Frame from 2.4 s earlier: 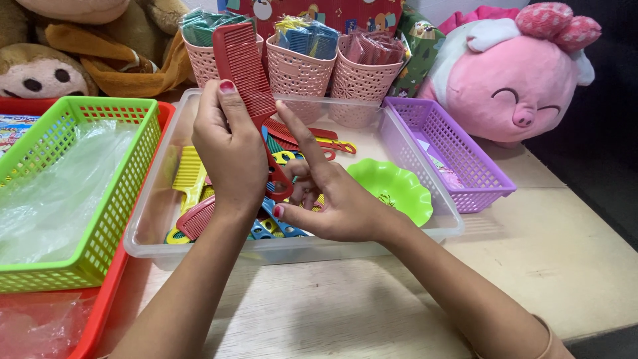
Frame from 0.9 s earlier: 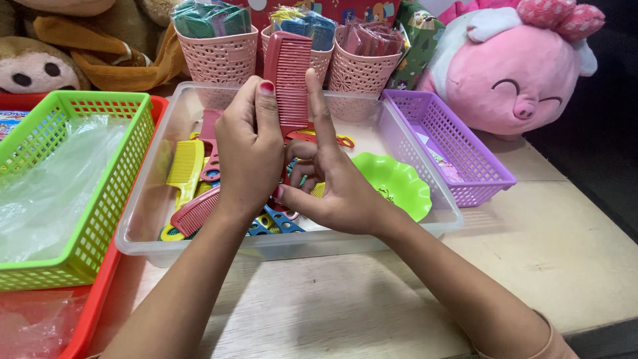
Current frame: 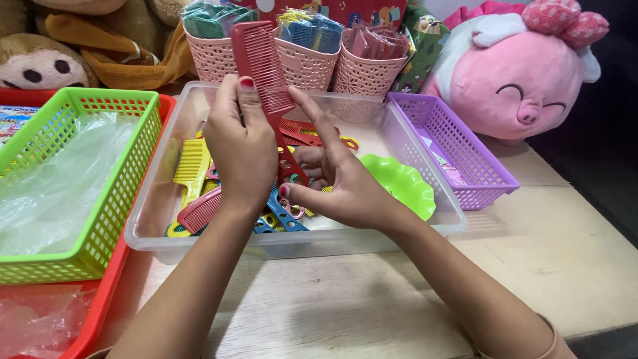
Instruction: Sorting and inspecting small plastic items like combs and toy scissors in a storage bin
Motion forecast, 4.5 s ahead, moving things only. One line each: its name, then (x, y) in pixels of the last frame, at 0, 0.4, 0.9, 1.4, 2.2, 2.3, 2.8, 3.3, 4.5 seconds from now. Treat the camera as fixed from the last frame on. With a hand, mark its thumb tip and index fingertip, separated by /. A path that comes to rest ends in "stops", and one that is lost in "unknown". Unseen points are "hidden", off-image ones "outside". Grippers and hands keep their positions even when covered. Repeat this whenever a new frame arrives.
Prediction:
dark red plastic comb: (272, 112) (275, 110) (310, 129) (293, 119) (310, 132) (319, 136) (290, 118) (331, 132) (74, 94)
left hand: (244, 78)/(256, 107) (247, 79)/(262, 106) (295, 92)/(303, 117) (271, 82)/(282, 111) (295, 95)/(306, 120) (308, 105)/(301, 134) (269, 85)/(281, 108) (314, 115)/(315, 139) (93, 195)/(78, 173)
right hand: (280, 190)/(289, 89) (283, 182)/(309, 86) (290, 179)/(343, 68) (281, 184)/(308, 84) (301, 154)/(339, 67) (308, 143)/(353, 60) (293, 166)/(308, 83) (315, 130)/(333, 91) (90, 135)/(69, 118)

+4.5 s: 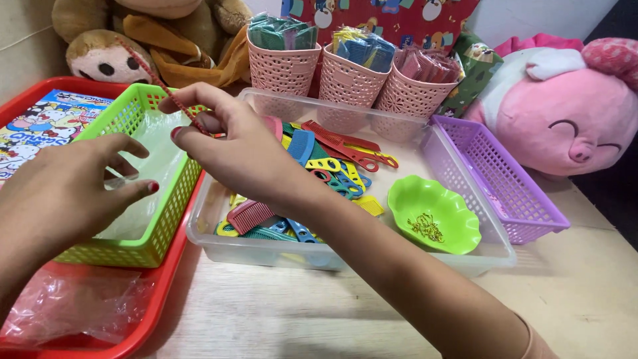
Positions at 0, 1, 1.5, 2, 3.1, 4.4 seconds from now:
dark red plastic comb: (169, 95) (343, 102) (430, 156) (435, 155) (426, 154) (422, 167)
clear plastic sleeve: hidden (294, 171) (375, 193) (413, 110) (371, 124) (353, 163)
left hand: (157, 186)/(145, 163) (272, 158)/(272, 179) (379, 166)/(395, 159) (443, 87)/(408, 42) (355, 135)/(352, 130) (352, 167)/(357, 164)
right hand: (176, 133)/(162, 116) (312, 121)/(289, 116) (390, 177)/(384, 163) (399, 156)/(408, 158) (432, 154)/(412, 134) (409, 171)/(399, 146)

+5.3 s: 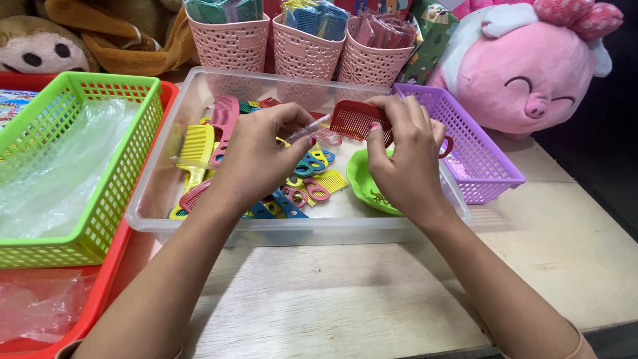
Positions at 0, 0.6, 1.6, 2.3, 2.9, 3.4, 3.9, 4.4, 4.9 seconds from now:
dark red plastic comb: (384, 127) (383, 126) (378, 130) (379, 134) (384, 142) (381, 140) (383, 137) (384, 131) (384, 130)
clear plastic sleeve: (302, 134) (298, 129) (302, 141) (305, 153) (308, 148) (313, 141) (308, 133) (289, 119) (313, 154)
left hand: (309, 140)/(315, 130) (306, 136)/(310, 126) (309, 144)/(312, 139) (315, 152)/(321, 148) (318, 148)/(327, 146) (309, 135)/(316, 142) (301, 127)/(307, 140) (295, 111)/(298, 126) (317, 151)/(319, 148)
right hand: (374, 130)/(366, 105) (372, 133)/(371, 112) (369, 135)/(358, 112) (367, 140)/(357, 119) (364, 149)/(353, 131) (367, 144)/(362, 126) (366, 142)/(363, 123) (371, 135)/(368, 118) (371, 133)/(366, 110)

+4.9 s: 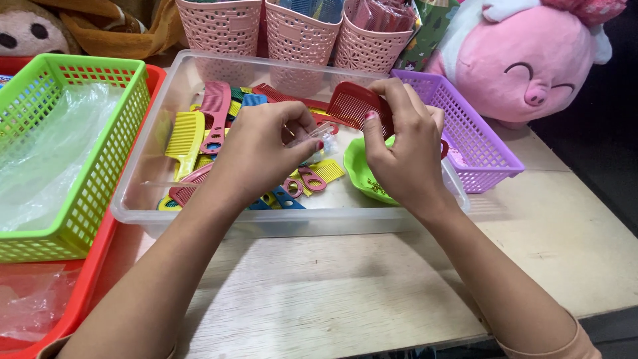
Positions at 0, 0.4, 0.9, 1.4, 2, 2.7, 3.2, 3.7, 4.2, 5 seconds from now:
dark red plastic comb: (384, 116) (382, 121) (382, 127) (386, 125) (388, 124) (389, 122) (375, 136) (372, 131) (358, 142) (371, 138)
clear plastic sleeve: (309, 142) (301, 125) (302, 134) (308, 132) (305, 134) (307, 128) (306, 145) (309, 162) (316, 153) (322, 151)
left hand: (313, 138)/(315, 135) (313, 127)/(309, 126) (318, 134)/(314, 136) (321, 131)/(318, 137) (321, 141)/(315, 137) (316, 135)/(310, 133) (316, 136)/(317, 145) (328, 162)/(331, 171) (340, 153)/(331, 109) (343, 171)/(334, 133)
right hand: (370, 119)/(365, 95) (366, 123)/(361, 100) (345, 118)/(361, 103) (348, 117)/(363, 104) (351, 118)/(363, 106) (373, 117)/(357, 103) (357, 144)/(347, 95) (354, 141)/(341, 93) (352, 142)/(328, 99) (387, 111)/(382, 65)

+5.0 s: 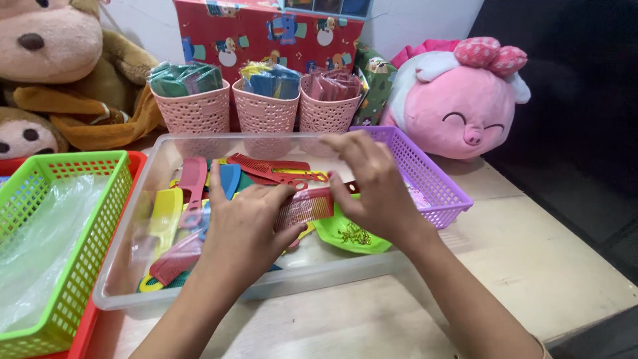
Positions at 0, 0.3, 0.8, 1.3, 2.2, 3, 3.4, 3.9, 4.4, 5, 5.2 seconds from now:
dark red plastic comb: (324, 199) (327, 193) (328, 206) (331, 208) (297, 174) (296, 176) (302, 172) (303, 164) (300, 164) (291, 172) (289, 173)
clear plastic sleeve: (284, 214) (288, 214) (288, 224) (286, 226) (262, 196) (270, 197) (269, 197) (266, 189) (267, 196) stops
small floral printed card: hidden hidden hidden (391, 177) (333, 162) (311, 178) (292, 183) (286, 176) (285, 183) (284, 187) (282, 188)
left hand: (306, 230)/(293, 197) (309, 229)/(295, 195) (308, 240)/(298, 214) (310, 241)/(300, 217) (279, 207)/(266, 184) (290, 203)/(278, 171) (289, 204)/(275, 173) (288, 196)/(271, 164) (288, 201)/(273, 171) stops
right hand: (333, 176)/(321, 142) (417, 150)/(406, 140) (385, 196)/(374, 181) (394, 190)/(385, 165) (336, 164)/(337, 135) (316, 178)/(325, 161) (313, 184)/(305, 164) (342, 172)/(371, 127) (328, 180)/(345, 126) (320, 185)/(328, 132) (313, 193)/(318, 136)

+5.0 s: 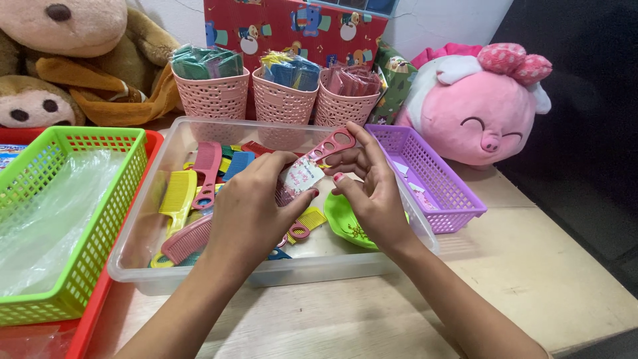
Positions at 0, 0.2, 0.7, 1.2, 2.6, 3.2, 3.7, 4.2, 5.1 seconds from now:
dark red plastic comb: (310, 162) (308, 162) (296, 180) (311, 180) (320, 174) (313, 190) (312, 195) (306, 200) (288, 188)
clear plastic sleeve: (289, 186) (288, 187) (294, 188) (314, 180) (322, 162) (318, 171) (317, 174) (310, 182) (296, 163)
small floral printed card: (303, 176) (301, 177) (307, 181) (335, 159) (331, 110) (330, 117) (330, 114) (316, 128) (312, 111)
left hand: (310, 192)/(298, 159) (311, 190)/(297, 157) (315, 195)/(307, 157) (306, 182)/(317, 164) (308, 181)/(316, 174) (303, 176)/(313, 168) (299, 174)/(310, 172) (300, 171)/(309, 167) (292, 129)/(296, 130)
right hand: (338, 177)/(351, 125) (331, 184)/(340, 128) (322, 188)/(315, 151) (354, 157)/(349, 137) (330, 170)/(326, 165) (334, 166)/(326, 169) (332, 167)/(324, 170) (321, 175)/(315, 180) (318, 142)/(314, 137)

